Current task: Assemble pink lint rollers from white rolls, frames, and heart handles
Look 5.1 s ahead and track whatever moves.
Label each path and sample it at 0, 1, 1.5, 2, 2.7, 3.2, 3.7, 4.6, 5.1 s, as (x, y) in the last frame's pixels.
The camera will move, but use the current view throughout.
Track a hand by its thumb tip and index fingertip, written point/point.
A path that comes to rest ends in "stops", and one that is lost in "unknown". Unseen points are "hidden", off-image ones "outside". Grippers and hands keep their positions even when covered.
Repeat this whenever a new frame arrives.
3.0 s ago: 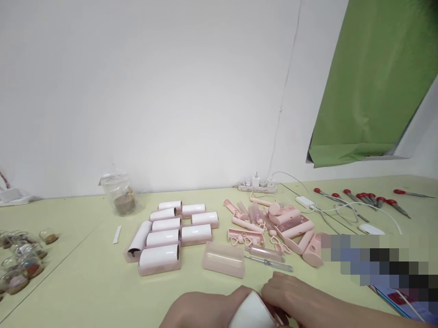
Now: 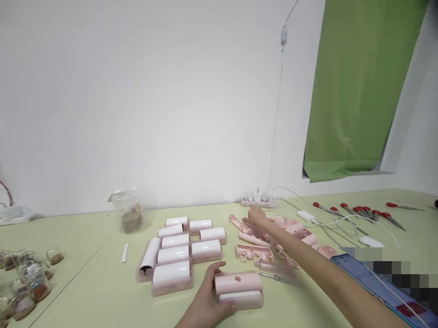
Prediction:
white lint roll: (240, 297) (240, 297) (241, 298) (246, 306) (245, 312) (242, 311) (245, 311) (251, 311) (250, 312)
pink roller frame: (238, 282) (238, 284) (238, 283) (233, 293) (247, 294) (244, 296) (246, 296) stops
translucent pink roller cover: (241, 304) (241, 304) (243, 304) (253, 311) (246, 319) (243, 319) (245, 319) (250, 319) (250, 320)
translucent pink handle tube: hidden (243, 267) (237, 265) (230, 276) (239, 273) (241, 274) stops
pink heart handle cap: hidden hidden hidden hidden (282, 254) (274, 243) (240, 254) stops
left hand: (233, 309)/(224, 266) (235, 309)/(226, 278) (235, 307)/(222, 269) (222, 297)/(204, 260) (255, 258)/(241, 272) (227, 257)/(247, 271) (225, 249)/(247, 275) (220, 250)/(241, 268) (228, 251)/(240, 276)
right hand: (243, 216)/(243, 212) (247, 265)/(236, 258) (238, 267)/(231, 260) (288, 217)/(279, 215) (291, 254)/(282, 255) (275, 244)/(274, 240) (243, 253)/(241, 256) (228, 249)/(233, 257) (227, 253)/(231, 254)

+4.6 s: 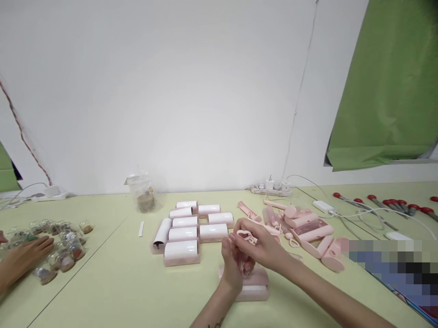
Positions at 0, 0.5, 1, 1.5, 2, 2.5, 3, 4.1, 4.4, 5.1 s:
white lint roll: (253, 290) (252, 290) (252, 289) (235, 234) (224, 203) stops
pink roller frame: (250, 278) (251, 277) (251, 275) (237, 223) (225, 198) stops
translucent pink roller cover: (252, 296) (251, 296) (252, 296) (234, 240) (224, 207) stops
translucent pink handle tube: (245, 261) (246, 258) (246, 262) (243, 209) (224, 189) (225, 185) stops
pink heart handle cap: (246, 238) (245, 236) (243, 234) (252, 189) (224, 178) stops
white lint roll: (181, 250) (181, 250) (181, 250) (181, 250) (187, 250) (191, 261) (240, 251) (260, 235) (257, 241) (249, 263)
translucent pink roller cover: (182, 261) (182, 261) (182, 261) (182, 261) (184, 266) (186, 272) (235, 258) (225, 258) (235, 264) (235, 264)
pink roller spindle: hidden hidden hidden hidden hidden hidden hidden (250, 244) (248, 252) (245, 283)
round pink end cap: hidden hidden hidden hidden hidden hidden hidden hidden (244, 241) (234, 232)
left hand: (225, 233)/(246, 251) (233, 235)/(245, 258) (238, 232)/(244, 255) (193, 230)/(195, 227) (191, 250)/(192, 244) (186, 266)/(175, 248) (236, 232)/(228, 219) (214, 265)/(205, 243) (242, 235)/(239, 236) (232, 232)/(238, 231)
right hand: (234, 233)/(238, 241) (232, 237)/(237, 238) (234, 237)/(222, 238) (246, 195)/(241, 190) (219, 177)/(219, 172) (195, 278)/(187, 249) (246, 240)/(236, 250) (261, 224)/(244, 221) (256, 227)/(240, 226) (242, 243)/(230, 255)

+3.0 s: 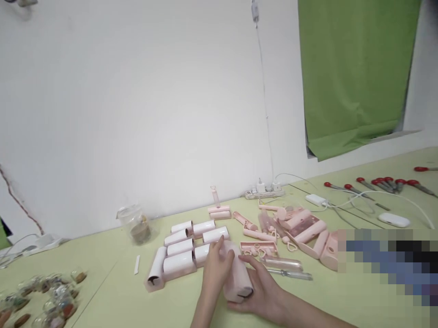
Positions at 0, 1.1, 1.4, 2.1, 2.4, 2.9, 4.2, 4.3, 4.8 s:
white lint roll: (236, 271) (252, 247) (248, 256) (240, 282) (240, 283) (220, 259) (238, 257) (234, 258) (204, 263)
translucent pink roller cover: (231, 280) (222, 281) (227, 289) stops
pink roller spindle: hidden (245, 260) (243, 270) (243, 308) (244, 309) (246, 269) (238, 279) (233, 289) (214, 282)
round pink end cap: hidden hidden (236, 259) (225, 251) (225, 254) (198, 253) (214, 259) hidden hidden
left hand: (230, 249)/(222, 236) (212, 292)/(202, 268) (233, 253)/(232, 254) (222, 252)/(230, 248) (230, 259)/(232, 250) (202, 251)/(199, 241) (222, 266)/(217, 250) (218, 246)/(221, 238) (205, 243)/(213, 247)
right hand: (240, 256)/(232, 270) (253, 236)/(237, 235) (247, 240)/(232, 242) (236, 261)/(225, 277) (236, 261)/(234, 291) (240, 249)/(233, 246) (238, 284)/(240, 232) (236, 294)/(233, 232) (250, 233)/(251, 233)

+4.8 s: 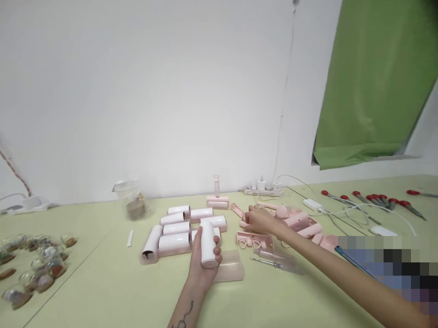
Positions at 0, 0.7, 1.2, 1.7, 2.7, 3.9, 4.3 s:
white lint roll: (208, 244) (213, 246) (210, 245) (209, 244) (221, 251) hidden (242, 306)
pink roller frame: (252, 227) (256, 217) (244, 234) (223, 245) (236, 256) hidden (256, 303)
left hand: (205, 226)/(212, 231) (207, 228)/(216, 234) (203, 228)/(213, 233) (204, 226)/(217, 228) (219, 230)/(216, 224) unknown
right hand: (247, 225)/(248, 225) (255, 208)/(260, 212) (235, 215)/(239, 222) (220, 231)/(217, 230) (232, 231)/(228, 222) (259, 308)/(260, 304) (265, 325)/(257, 299)

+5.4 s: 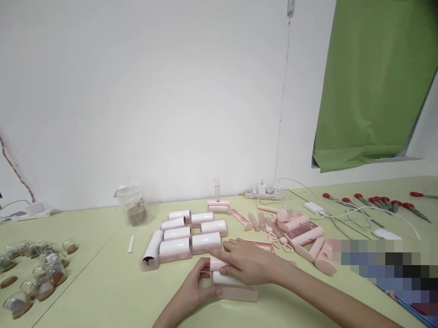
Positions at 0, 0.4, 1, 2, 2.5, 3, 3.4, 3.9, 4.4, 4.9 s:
pink roller frame: (220, 263) (231, 270) (229, 270) hidden hidden (231, 271) stops
gray metal hand tool: hidden hidden (362, 229) (132, 276) (137, 285) (138, 281) stops
pink roller frame: (240, 219) (240, 219) (240, 219) (240, 219) (240, 219) (237, 217) (240, 211) (240, 231) stops
right hand: (222, 272)/(208, 253) (263, 240)/(251, 226) (357, 215)/(361, 223) (131, 279)/(127, 278) (145, 289)/(138, 289) (238, 216)/(239, 212) (241, 212)/(244, 215) (259, 223)/(258, 220) (264, 226)/(258, 226) (267, 231)/(263, 227)

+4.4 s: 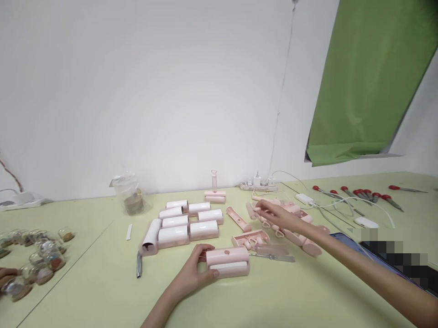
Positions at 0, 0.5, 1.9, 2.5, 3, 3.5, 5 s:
pink roller frame: (227, 255) (227, 254) (228, 257) (226, 257) (236, 258) (236, 258) (232, 259)
translucent pink handle tube: hidden (261, 214) (226, 242) (225, 240) (228, 237) (228, 237) (230, 245)
pink heart handle cap: hidden hidden hidden hidden (275, 229) (242, 208) (227, 219)
right hand: (259, 214)/(253, 215) (262, 218)/(258, 215) (237, 238)/(230, 241) (221, 243)/(220, 234) (274, 235)/(276, 236) (243, 206)/(231, 207) (217, 224)/(206, 228)

